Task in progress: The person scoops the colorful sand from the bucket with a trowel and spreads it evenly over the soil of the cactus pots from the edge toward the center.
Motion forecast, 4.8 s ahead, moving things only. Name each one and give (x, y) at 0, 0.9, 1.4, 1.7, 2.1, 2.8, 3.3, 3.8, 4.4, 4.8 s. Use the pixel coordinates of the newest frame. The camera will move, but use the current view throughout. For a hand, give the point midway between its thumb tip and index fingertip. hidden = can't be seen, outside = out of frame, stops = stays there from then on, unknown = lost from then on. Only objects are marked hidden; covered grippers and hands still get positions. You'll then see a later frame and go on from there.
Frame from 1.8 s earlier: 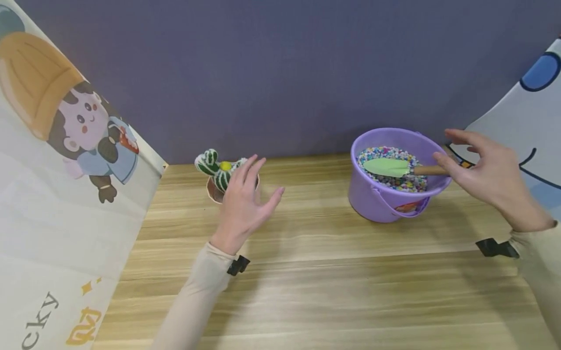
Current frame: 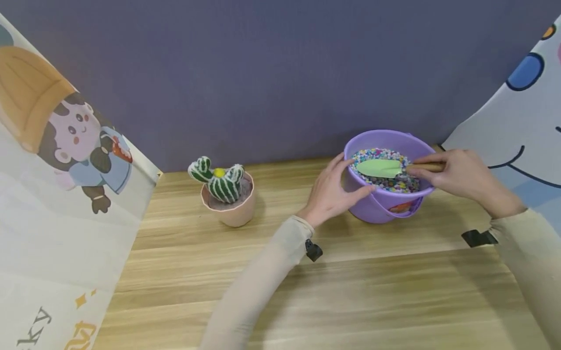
green trowel with wooden handle: (396, 168) (427, 163) (402, 170) (405, 169) (411, 164) (413, 163) (415, 164) (415, 162) (404, 159) (394, 160)
right hand: (416, 170) (453, 161) (423, 169) (426, 167) (436, 163) (436, 162) (438, 162) (440, 160) (429, 156) (418, 157)

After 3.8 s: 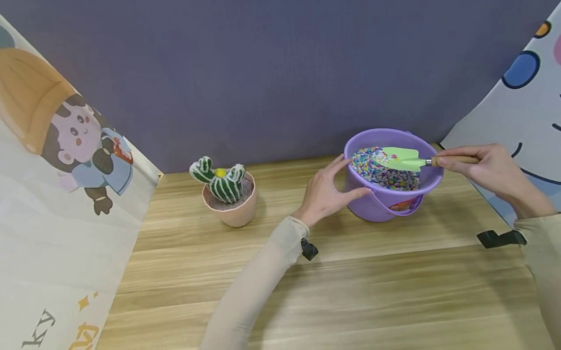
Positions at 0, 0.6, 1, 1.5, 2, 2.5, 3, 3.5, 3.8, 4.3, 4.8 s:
green trowel with wooden handle: (414, 160) (403, 158) (393, 158) (373, 158) (357, 158) (338, 164) (320, 169) (300, 174) (293, 176) (285, 176) (279, 175)
left hand: (364, 174) (346, 173) (334, 172) (323, 173) (306, 176) (281, 182) (259, 194) (224, 200) (212, 202) (213, 199) (217, 199)
right hand: (438, 158) (428, 154) (417, 155) (398, 156) (383, 155) (363, 159) (341, 164) (319, 170) (311, 171) (300, 172) (292, 170)

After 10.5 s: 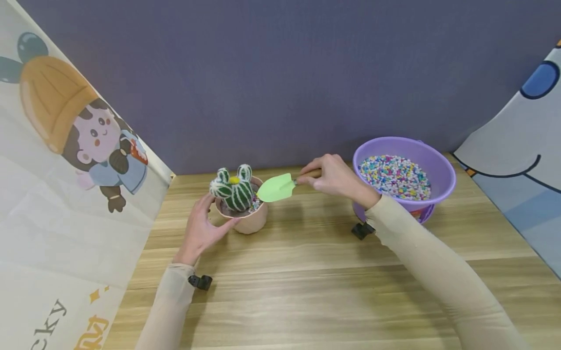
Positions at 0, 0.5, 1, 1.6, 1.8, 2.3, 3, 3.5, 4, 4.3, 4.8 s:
green trowel with wooden handle: (288, 185) (289, 186) (295, 183) (306, 174) (309, 172) (323, 168) (346, 167) (365, 179) (386, 177) (400, 178) (410, 186)
left hand: (230, 205) (229, 205) (217, 194) (207, 182) (225, 184) (264, 191) (293, 196) (303, 211) (331, 212) (349, 211) (366, 203)
right hand: (301, 178) (302, 180) (308, 177) (322, 169) (326, 168) (341, 164) (367, 163) (389, 178) (411, 177) (426, 181) (436, 187)

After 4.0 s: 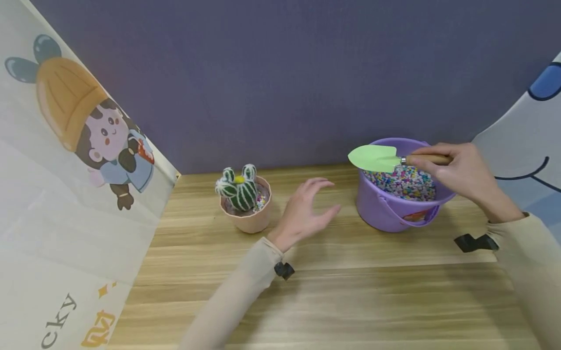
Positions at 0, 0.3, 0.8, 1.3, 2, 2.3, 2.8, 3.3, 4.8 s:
green trowel with wooden handle: (391, 159) (405, 160) (414, 168) (427, 173) (403, 177) (410, 173) (419, 172) stops
left hand: (340, 196) (358, 194) (373, 186) (378, 187) stops
right hand: (416, 158) (429, 161) (438, 167) (452, 171) (425, 174) (431, 171) (442, 171) stops

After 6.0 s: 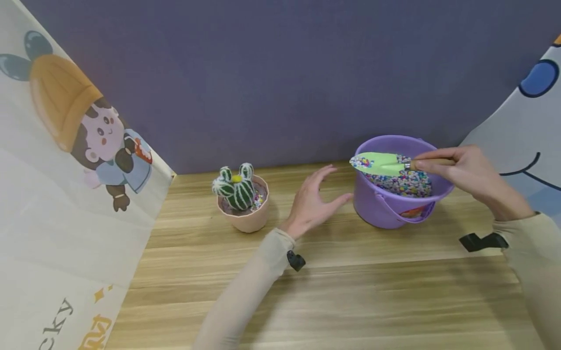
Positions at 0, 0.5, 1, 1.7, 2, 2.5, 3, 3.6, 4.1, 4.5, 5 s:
green trowel with wooden handle: (394, 164) (379, 168) (364, 170) (346, 176) (338, 178) (329, 179) (315, 181) (298, 187) (291, 189) stops
left hand: (348, 182) (333, 184) (319, 187) (292, 192) (281, 197) (231, 202) (216, 201) (229, 201) stops
right hand: (418, 163) (403, 165) (389, 165) (368, 169) (360, 171) (349, 173) (336, 175) (315, 181) (306, 183) stops

